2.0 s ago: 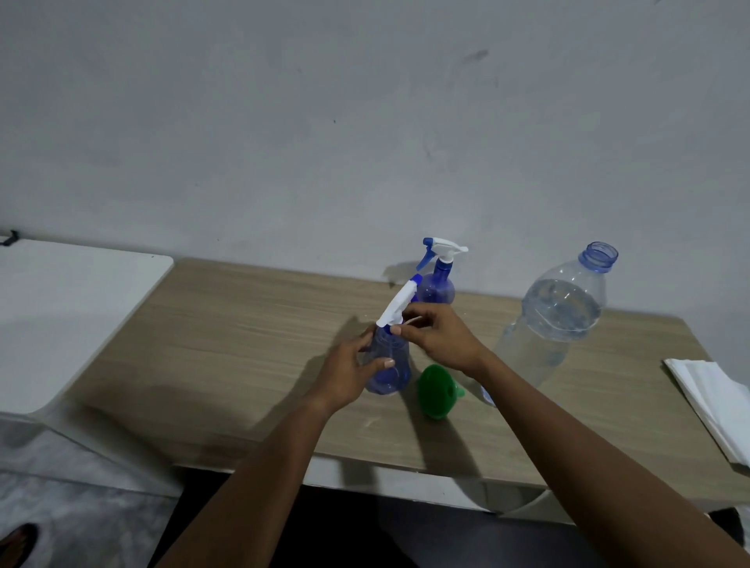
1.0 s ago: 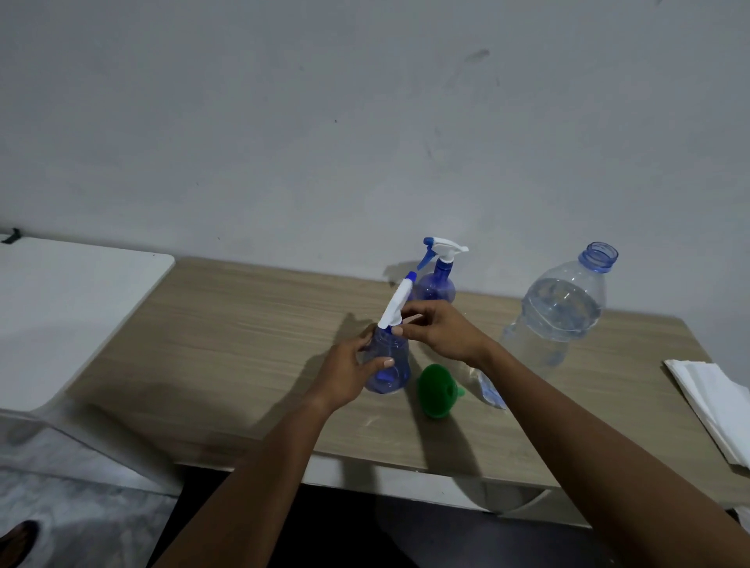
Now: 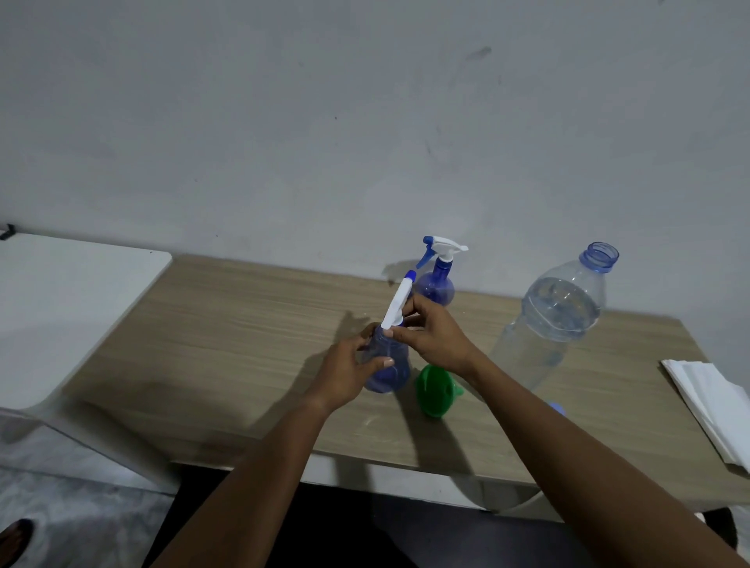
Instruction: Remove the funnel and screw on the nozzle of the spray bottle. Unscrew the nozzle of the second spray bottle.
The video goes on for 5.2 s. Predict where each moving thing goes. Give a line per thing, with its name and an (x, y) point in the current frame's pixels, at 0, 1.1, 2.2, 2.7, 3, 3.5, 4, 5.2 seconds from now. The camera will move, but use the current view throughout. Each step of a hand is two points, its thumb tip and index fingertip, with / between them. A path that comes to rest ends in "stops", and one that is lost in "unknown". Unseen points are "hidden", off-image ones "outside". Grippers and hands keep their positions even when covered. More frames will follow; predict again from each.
tall translucent blue spray bottle: (387, 362) (394, 372) (357, 458) (364, 457) (362, 455) (364, 455) (384, 364) (386, 271)
white spray nozzle with dark blue trigger: (398, 301) (408, 310) (373, 365) (374, 367) (375, 365) (374, 364) (386, 275) (386, 223)
left hand: (389, 361)/(384, 332) (387, 369)/(394, 334) (361, 421)/(363, 417) (364, 419)/(364, 420) (362, 418)/(364, 417) (363, 419)/(363, 419) (382, 339)/(375, 326) (397, 269)/(389, 251)
right hand: (384, 333)/(394, 320) (398, 342)/(394, 335) (355, 390)/(357, 378) (361, 386)/(362, 386) (359, 387)/(361, 381) (360, 387)/(361, 381) (386, 308)/(387, 304) (436, 268)/(440, 257)

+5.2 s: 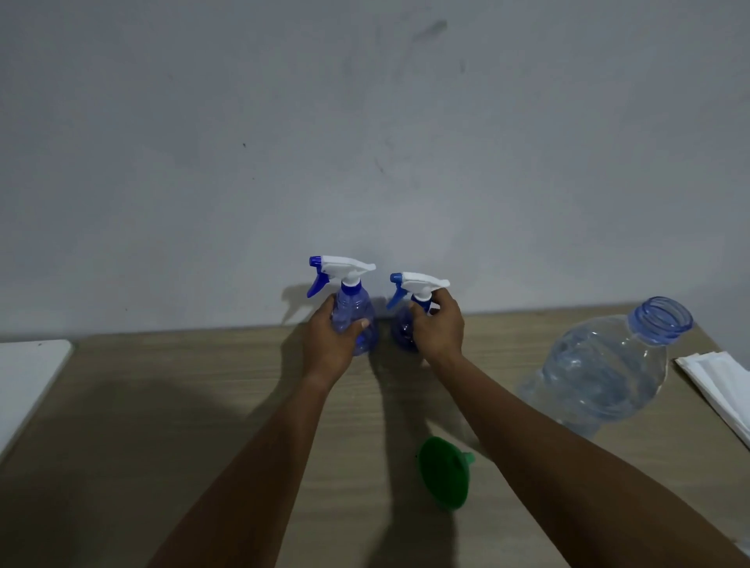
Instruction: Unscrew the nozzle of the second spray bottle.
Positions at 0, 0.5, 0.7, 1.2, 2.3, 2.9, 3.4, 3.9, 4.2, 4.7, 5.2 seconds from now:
round dark blue spray bottle: (407, 329) (395, 433) (381, 488) (375, 519) (377, 511) stops
white spray nozzle with lighter blue trigger: (418, 286) (394, 370) (372, 428) (365, 479) (365, 496) (365, 489) (366, 492) (366, 497) (368, 493) (362, 498) (380, 432)
left hand: (367, 320)/(353, 298) (348, 415)/(353, 396) (364, 489)/(360, 452) (367, 516)/(369, 479) (362, 518)/(368, 486) (365, 519)/(367, 475) (364, 520)/(370, 479) (364, 520)/(369, 479) (366, 518)/(365, 472) (363, 521)/(367, 480) (372, 524)/(369, 478)
right hand: (414, 306)/(416, 292) (384, 400)/(395, 378) (364, 461)/(379, 443) (364, 507)/(373, 483) (362, 526)/(373, 491) (377, 512)/(376, 488) (368, 504)/(384, 483) (365, 520)/(372, 484) (373, 508)/(389, 485) (367, 514)/(380, 487) (377, 465)/(385, 435)

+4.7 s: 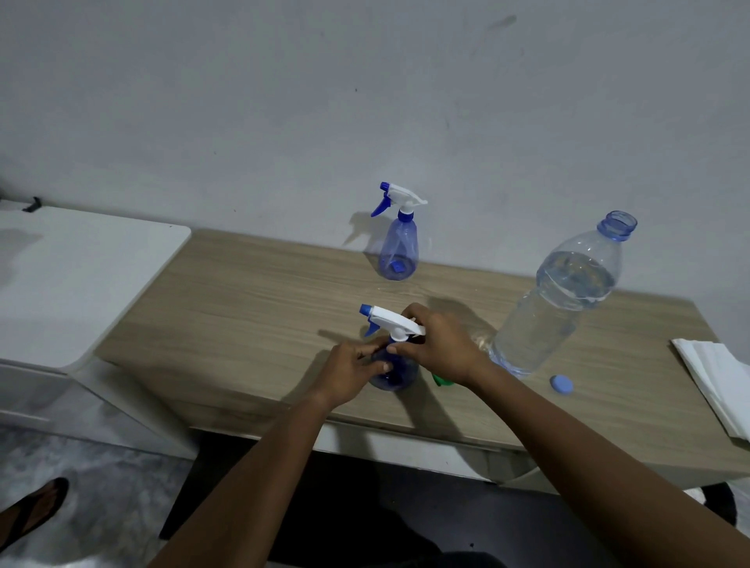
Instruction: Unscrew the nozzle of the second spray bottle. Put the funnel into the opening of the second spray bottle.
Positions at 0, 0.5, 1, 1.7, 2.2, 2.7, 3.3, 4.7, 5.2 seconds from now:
round dark blue spray bottle: (395, 369) (395, 364) (396, 357) (399, 348) (399, 347) (399, 349) (407, 358) (447, 359) (450, 358)
white spray nozzle with lighter blue trigger: (393, 322) (415, 267) (421, 191) (412, 287) (408, 299) stops
green plastic funnel: (442, 379) (442, 379) (442, 379) (442, 379) (442, 379) (463, 349) (474, 298) (452, 314) (452, 314)
left hand: (383, 367)/(391, 345) (390, 366)/(394, 340) (396, 359)/(397, 338) (395, 352)/(400, 335) (395, 352)/(400, 333) (396, 351)/(398, 327) (405, 358)/(408, 339) (446, 359)/(445, 339) (450, 358)/(441, 340)
right hand: (391, 348)/(403, 333) (407, 303)/(416, 289) (426, 226)/(424, 216) (426, 305)/(423, 293) (421, 310)/(424, 298) (444, 395)/(452, 340) (449, 326)/(466, 293) (558, 310)/(615, 301) (533, 294)/(601, 261)

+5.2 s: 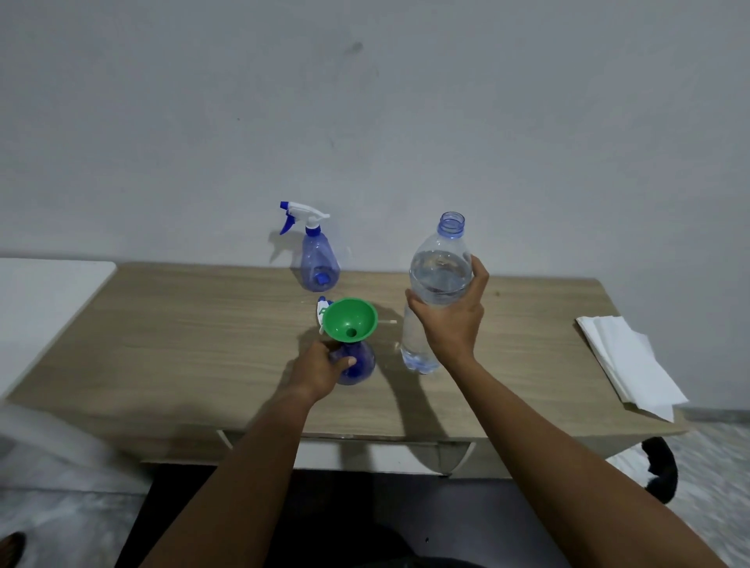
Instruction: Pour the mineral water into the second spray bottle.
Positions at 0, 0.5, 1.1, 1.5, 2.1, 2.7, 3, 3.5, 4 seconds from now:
large clear water bottle: (436, 295) (445, 323) (454, 367) (456, 377) (465, 386) (471, 389) stops
right hand: (408, 294)/(462, 257) (418, 316)/(469, 279) (417, 357)/(436, 302) (416, 368)/(420, 314) (419, 376)/(413, 329) (421, 378)/(413, 333) stops

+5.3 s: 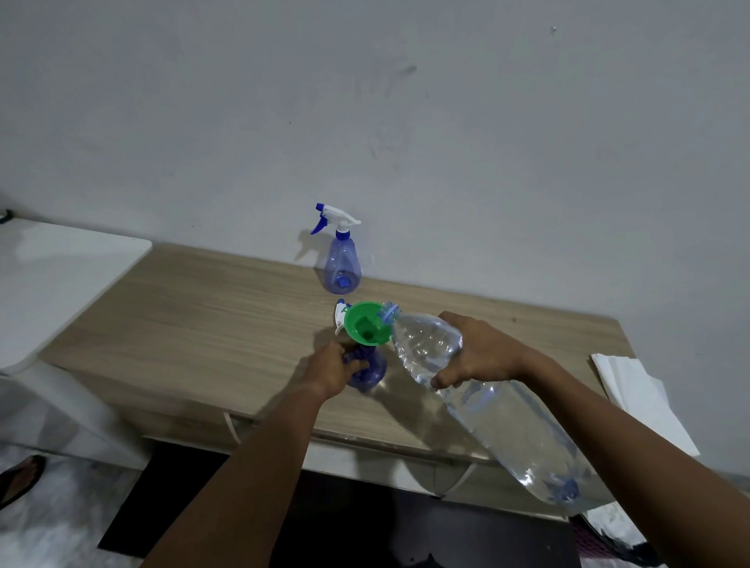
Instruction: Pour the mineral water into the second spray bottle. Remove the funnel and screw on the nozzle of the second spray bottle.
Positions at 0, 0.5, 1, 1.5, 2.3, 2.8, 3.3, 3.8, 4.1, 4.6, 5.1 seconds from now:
round dark blue spray bottle: (367, 367) (366, 366) (367, 365) (367, 366) (353, 391) (339, 369) (336, 367) (334, 360) (326, 356) stops
white spray nozzle with lighter blue trigger: (340, 313) (340, 313) (340, 313) (340, 313) (340, 313) (340, 313) (340, 313) (340, 313) (341, 312) (345, 313) (348, 238)
green plastic funnel: (368, 324) (368, 324) (368, 324) (368, 324) (361, 345) (394, 335) (385, 371) stops
large clear water bottle: (479, 402) (463, 321) (463, 302) (464, 303) (466, 297) stops
left hand: (362, 363)/(363, 348) (363, 362)/(363, 347) (366, 363)/(362, 355) (366, 365)/(364, 358) (351, 383)/(359, 373) (335, 366)/(339, 363) (334, 366)/(334, 364) (331, 359)/(336, 348) (324, 353)/(327, 335) stops
right hand: (434, 385)/(430, 341) (441, 314)/(473, 273) (441, 294)/(491, 264) (441, 309)/(487, 275) (357, 382)/(366, 331) (387, 361)/(392, 333) (380, 378)/(394, 364) (380, 356)/(403, 331) (355, 320)/(369, 303) (346, 332)/(352, 319) (349, 268)/(349, 253)

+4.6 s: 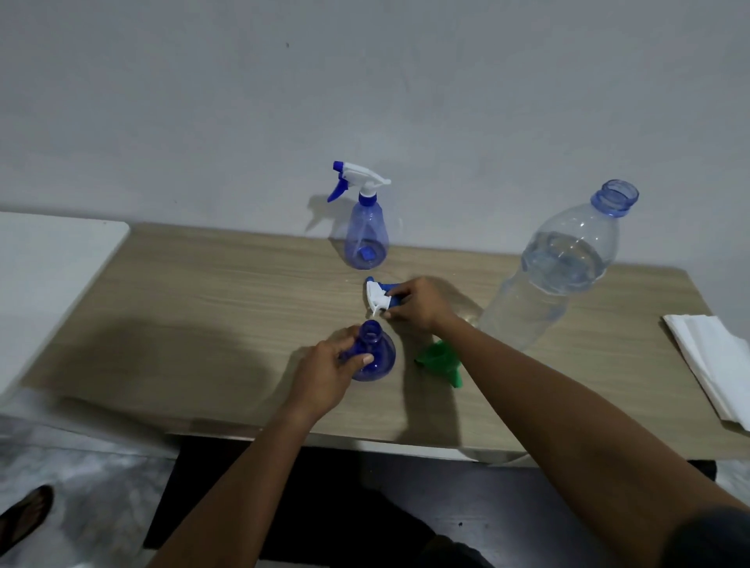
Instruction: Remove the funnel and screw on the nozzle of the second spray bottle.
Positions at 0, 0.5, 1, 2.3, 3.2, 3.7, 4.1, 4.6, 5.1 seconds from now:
white spray nozzle with lighter blue trigger: (380, 296) (400, 214) (396, 229) (378, 306) (364, 314) (362, 317) (368, 306) stops
right hand: (383, 318)/(387, 301) (400, 255)/(397, 234) (395, 275)/(384, 254) (375, 337)/(374, 316) (383, 335)/(369, 320) (379, 335)/(368, 324) (374, 336)/(373, 326) stops

